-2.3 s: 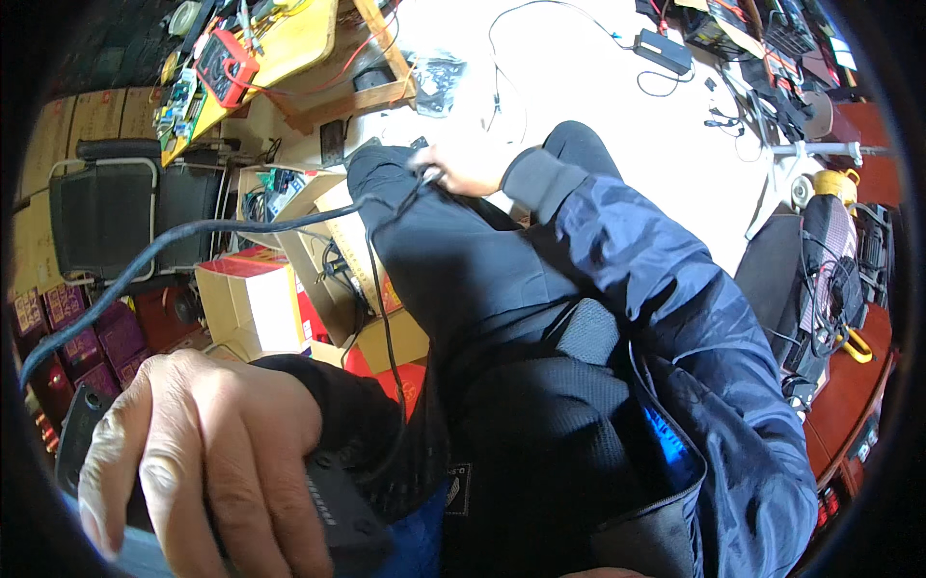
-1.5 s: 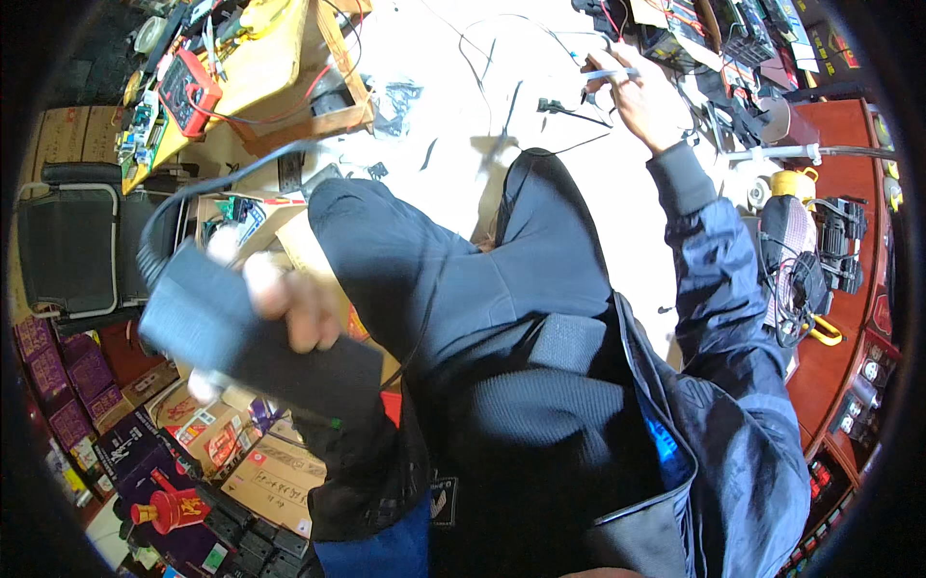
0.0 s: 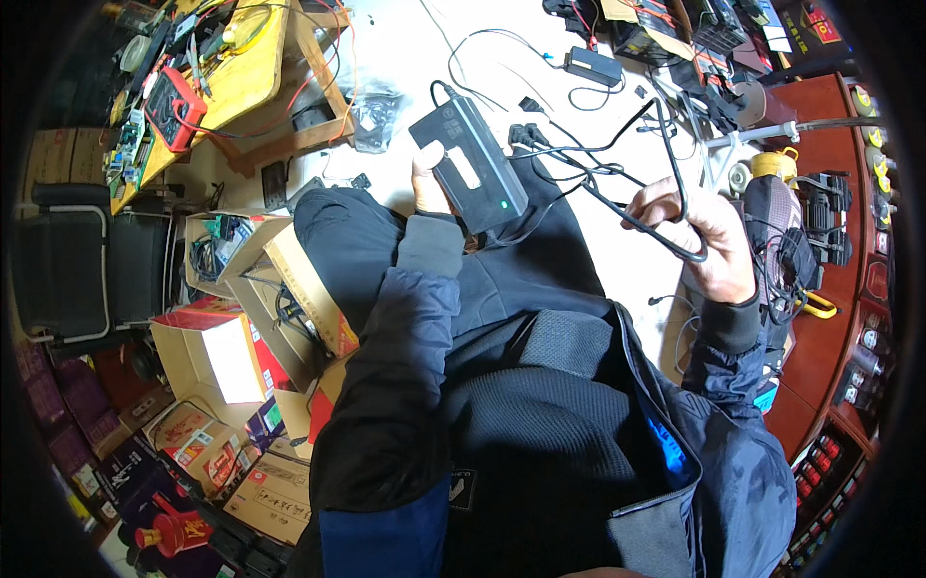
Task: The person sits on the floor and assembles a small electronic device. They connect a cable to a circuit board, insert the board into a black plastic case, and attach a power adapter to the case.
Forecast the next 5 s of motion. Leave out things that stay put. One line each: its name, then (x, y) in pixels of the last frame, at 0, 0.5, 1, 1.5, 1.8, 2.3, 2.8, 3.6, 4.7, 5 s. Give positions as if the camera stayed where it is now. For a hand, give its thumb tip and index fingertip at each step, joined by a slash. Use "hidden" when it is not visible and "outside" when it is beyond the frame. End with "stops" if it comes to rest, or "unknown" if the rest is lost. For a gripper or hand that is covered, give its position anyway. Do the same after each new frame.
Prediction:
black power adapter with attached cables: (469, 165) (462, 174) (454, 202) (440, 198) (426, 194) (434, 190) (399, 206) (311, 218) (341, 457) (205, 490)
left hand: (432, 142)/(470, 118) (436, 162)/(468, 125) (434, 194)/(458, 161) (408, 185)/(435, 153) (392, 183)/(419, 151) (401, 175)/(419, 160) (347, 202)/(384, 161) (204, 272)/(273, 118) (283, 420)/(419, 370) (124, 443)/(126, 430)
right hand: (662, 236)/(648, 227) (747, 149)/(723, 108) (499, 156)/(506, 157) (495, 167)/(489, 170) (513, 162)/(515, 148) (510, 200)/(508, 182) (554, 194)/(550, 164) (628, 189)/(647, 129) (482, 184)/(553, 58) (542, 147)/(538, 152)

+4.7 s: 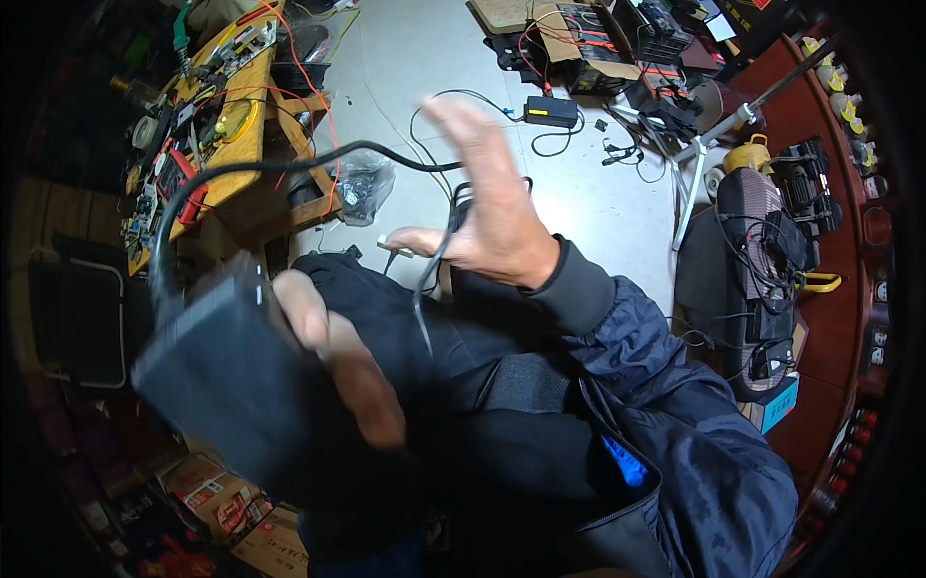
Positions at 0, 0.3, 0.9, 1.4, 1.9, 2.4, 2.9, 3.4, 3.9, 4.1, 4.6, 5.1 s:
black power adapter with attached cables: (246, 383) (181, 456) (352, 251) (377, 267) (377, 307) (367, 275) (353, 274) (327, 294) (404, 300) (413, 290) (373, 278) (374, 290)
left hand: (221, 360)/(288, 325) (127, 409)/(131, 392) (309, 234)/(353, 202) (361, 282)/(355, 209) (341, 339)/(394, 202) (324, 275)/(369, 192) (285, 277)/(340, 207) (271, 283)/(327, 218) (369, 310)/(412, 227) (395, 313)/(413, 220) (323, 283)/(366, 225) (329, 291)/(369, 221)
right hand: (407, 231)/(431, 117) (481, 195)/(479, 200) (588, 145)/(579, 135) (511, 164)/(527, 173) (441, 109)/(464, 142) (429, 154)/(443, 198) (420, 255)/(437, 269) (515, 225)/(504, 217) (432, 209)/(424, 204) (423, 218)/(421, 230) (442, 273)/(456, 275) (481, 204)/(498, 219)

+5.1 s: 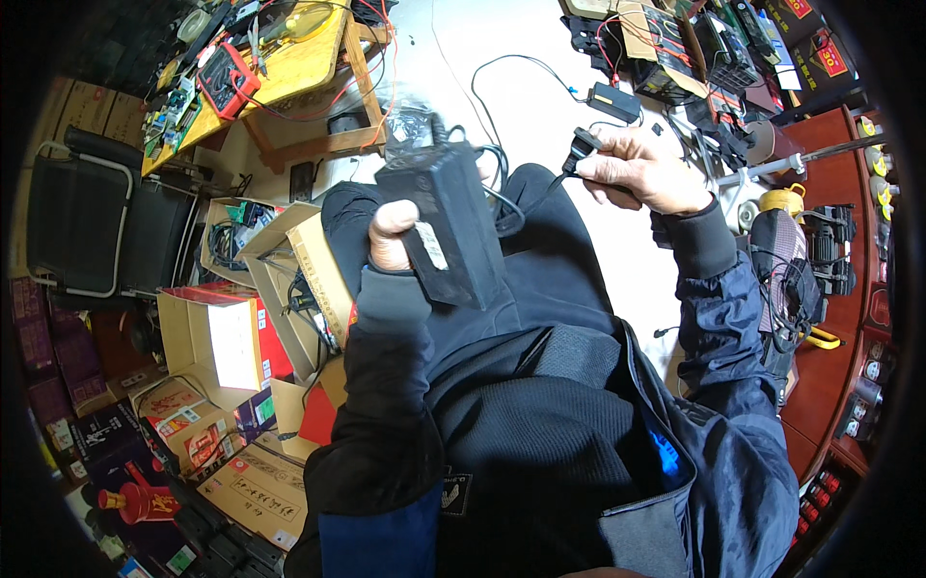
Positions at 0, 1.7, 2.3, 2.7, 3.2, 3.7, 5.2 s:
black power adapter with attached cables: (444, 224) (468, 218) (510, 205) (495, 196) (518, 201) (475, 180) (486, 99)
left hand: (400, 213)/(450, 152) (441, 189)/(461, 157) (473, 180)/(489, 150) (472, 175)/(475, 150) (469, 170)/(487, 157) (480, 185)/(482, 156) (488, 84)/(479, 68)
right hand: (581, 164)/(589, 183) (490, 205)/(482, 165) (521, 213)/(505, 169) (501, 235)/(502, 170) (525, 225)/(524, 170) (477, 229)/(498, 150) (495, 117)/(480, 94)

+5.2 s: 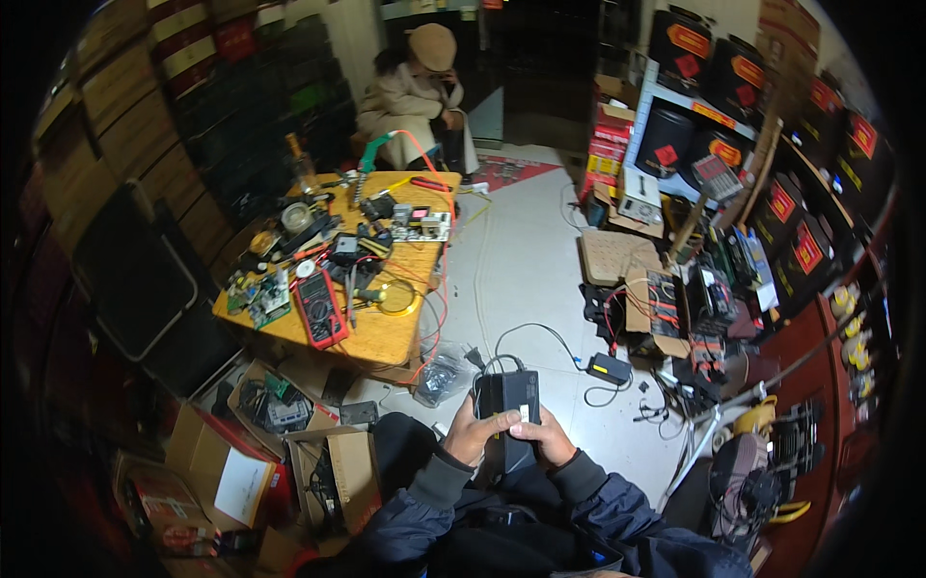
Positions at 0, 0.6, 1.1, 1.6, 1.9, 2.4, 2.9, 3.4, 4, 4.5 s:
black power adapter with attached cables: (508, 416) (467, 438) (483, 440) (500, 430) (492, 443) (484, 439) (480, 439) (479, 446) (494, 444) (534, 420)
left hand: (511, 416)/(508, 392) (444, 426)/(481, 417) (464, 430)/(484, 414) (500, 439)/(497, 414) (493, 446)/(500, 425) (484, 444)/(495, 419) (479, 432)/(496, 416) (471, 434)/(482, 415) (489, 442)/(479, 402) (330, 304)/(314, 306)
right hand: (511, 431)/(504, 404) (481, 471)/(490, 412) (486, 465)/(487, 417) (501, 460)/(510, 408) (497, 465)/(503, 408) (485, 460)/(502, 404) (503, 454)/(505, 402) (488, 472)/(484, 421) (500, 466)/(487, 434) (541, 445)/(519, 419)

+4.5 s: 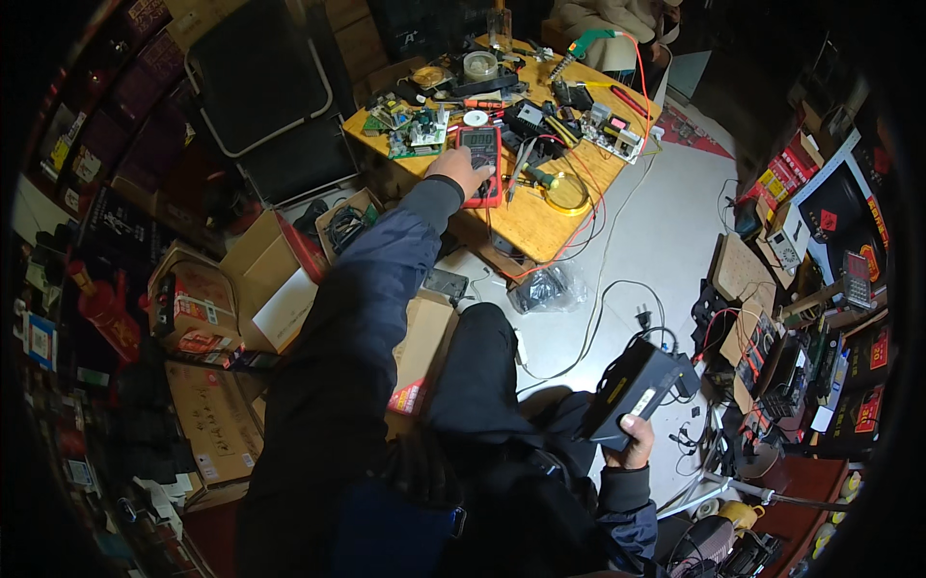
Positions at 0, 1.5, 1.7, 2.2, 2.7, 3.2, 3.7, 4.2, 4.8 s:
black power adapter with attached cables: (634, 393) (596, 404) (596, 405) (580, 389) (562, 383) (567, 389) (582, 395) (570, 387) (583, 395)
left hand: (488, 165)/(467, 160) (484, 167)/(468, 163) (475, 156)/(465, 159) (570, 384)/(582, 348) (561, 382)/(583, 362) (565, 383)/(585, 366) (578, 393)/(597, 380) (564, 374)/(580, 370) (580, 396)/(600, 377)
right hand: (628, 422)/(618, 382) (591, 430)/(589, 387) (591, 433)/(591, 390) (573, 416)/(581, 367) (547, 422)/(595, 366) (570, 428)/(596, 392) (583, 433)/(597, 397) (580, 439)/(600, 396) (579, 430)/(597, 389)

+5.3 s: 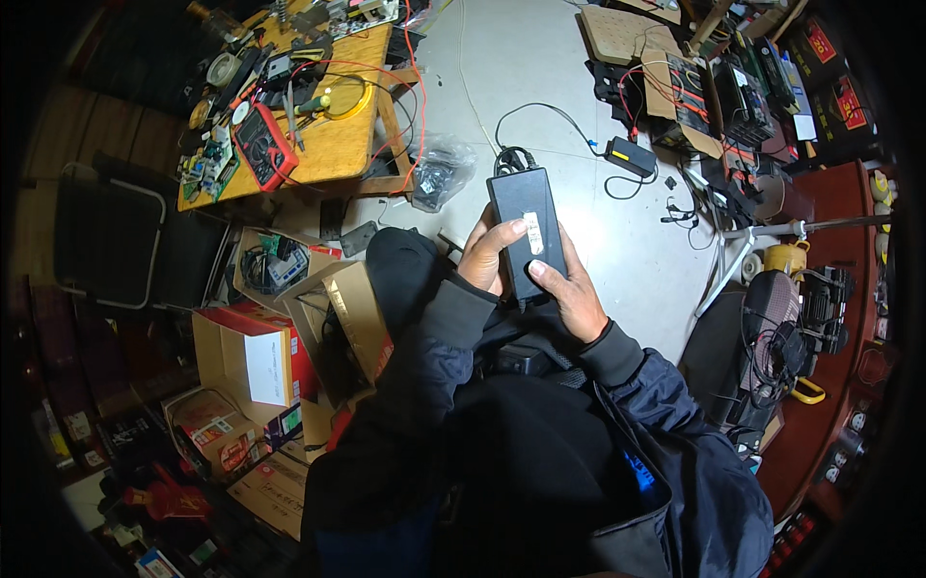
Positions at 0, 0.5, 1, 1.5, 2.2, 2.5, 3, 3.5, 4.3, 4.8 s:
black power adapter with attached cables: (527, 236) (516, 238) (535, 241) (504, 266) (526, 248) (525, 252) (539, 247) (535, 257) (525, 288) (538, 280)
left hand: (518, 226)/(524, 197) (504, 229)/(516, 199) (519, 227)/(520, 203) (497, 248)/(503, 224) (518, 249)/(508, 217) (514, 244)/(511, 215) (519, 258)/(516, 220) (530, 277)/(532, 228) (500, 299)/(518, 263) (481, 295)/(514, 258)
right hand: (535, 267)/(547, 224) (547, 258)/(542, 218) (548, 238)/(524, 228) (510, 267)/(496, 241) (530, 243)/(520, 209) (526, 249)/(523, 208) (545, 237)/(534, 203) (547, 240)/(534, 214) (541, 275)/(530, 258) (551, 258)/(537, 245)

